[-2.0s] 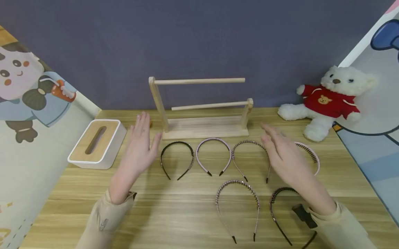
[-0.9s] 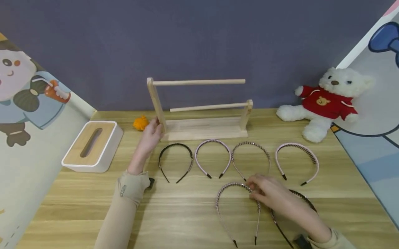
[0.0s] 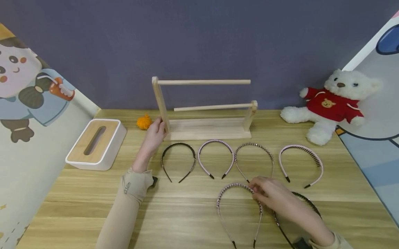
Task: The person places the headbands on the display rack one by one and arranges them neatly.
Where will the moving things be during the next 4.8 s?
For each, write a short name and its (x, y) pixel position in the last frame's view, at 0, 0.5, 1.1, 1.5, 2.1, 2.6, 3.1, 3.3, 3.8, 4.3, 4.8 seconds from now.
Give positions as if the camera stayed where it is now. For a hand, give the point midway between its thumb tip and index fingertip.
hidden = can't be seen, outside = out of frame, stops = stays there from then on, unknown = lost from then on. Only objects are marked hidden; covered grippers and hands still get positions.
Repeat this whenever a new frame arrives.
pale pink beaded headband: (239, 210) (242, 204) (249, 163) (256, 147) (259, 127) (263, 109) (263, 98) (261, 95) (254, 91) (244, 90) (229, 87)
right hand: (252, 195) (256, 190) (270, 160) (273, 147) (273, 131) (275, 109) (274, 100) (272, 96) (263, 91) (252, 90) (237, 87)

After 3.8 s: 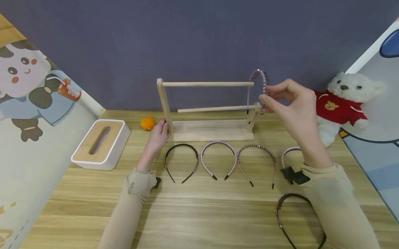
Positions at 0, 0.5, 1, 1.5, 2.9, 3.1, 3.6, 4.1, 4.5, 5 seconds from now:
pale pink beaded headband: (257, 93) (247, 92) (233, 90) (218, 88) (180, 90) (177, 91) (172, 97) stops
right hand: (266, 93) (255, 92) (240, 89) (224, 87) (179, 89) (175, 90) (169, 95) (169, 95) (169, 94) (179, 95)

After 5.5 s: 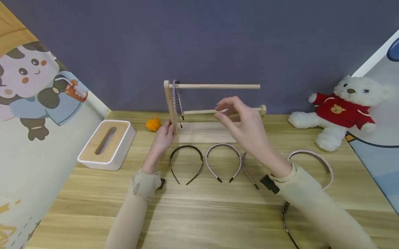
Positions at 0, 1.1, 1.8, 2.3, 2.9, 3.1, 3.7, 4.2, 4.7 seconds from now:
black headband with pink rhinestones: (307, 225) (307, 225) (307, 225) (307, 225) (308, 224) (308, 224) (307, 223) (307, 222) (304, 216)
right hand: (219, 111) (295, 160) (315, 191) (319, 202) (323, 210) (322, 211) (322, 214) (324, 213) (325, 207)

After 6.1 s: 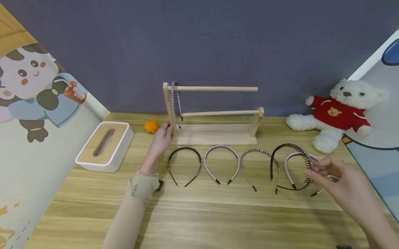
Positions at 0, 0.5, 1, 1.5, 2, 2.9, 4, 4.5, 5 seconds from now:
black headband with pink rhinestones: (291, 167) (290, 151) (286, 140) (283, 130) (281, 124) (277, 114) (270, 104) (264, 101) (257, 100)
right hand: (312, 174) (310, 156) (305, 141) (301, 130) (298, 123) (293, 112) (283, 100) (275, 97) (267, 95)

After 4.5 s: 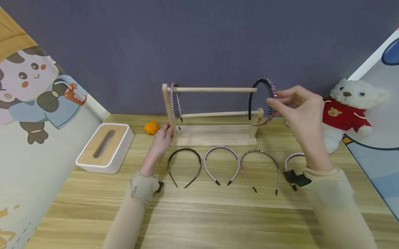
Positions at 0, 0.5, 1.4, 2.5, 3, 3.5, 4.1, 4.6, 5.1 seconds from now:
black headband with pink rhinestones: (263, 102) (255, 101) (237, 100) (217, 95) (206, 93) (197, 95) (190, 102) stops
right hand: (274, 97) (266, 96) (245, 95) (222, 90) (210, 90) (199, 93) (190, 99) (189, 99) (193, 95)

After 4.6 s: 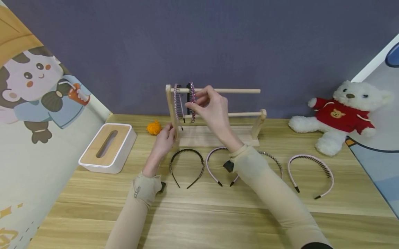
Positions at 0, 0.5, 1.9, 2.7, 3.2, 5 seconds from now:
right hand: (192, 100) (196, 96) (288, 116) (316, 149) (328, 161) (335, 174)

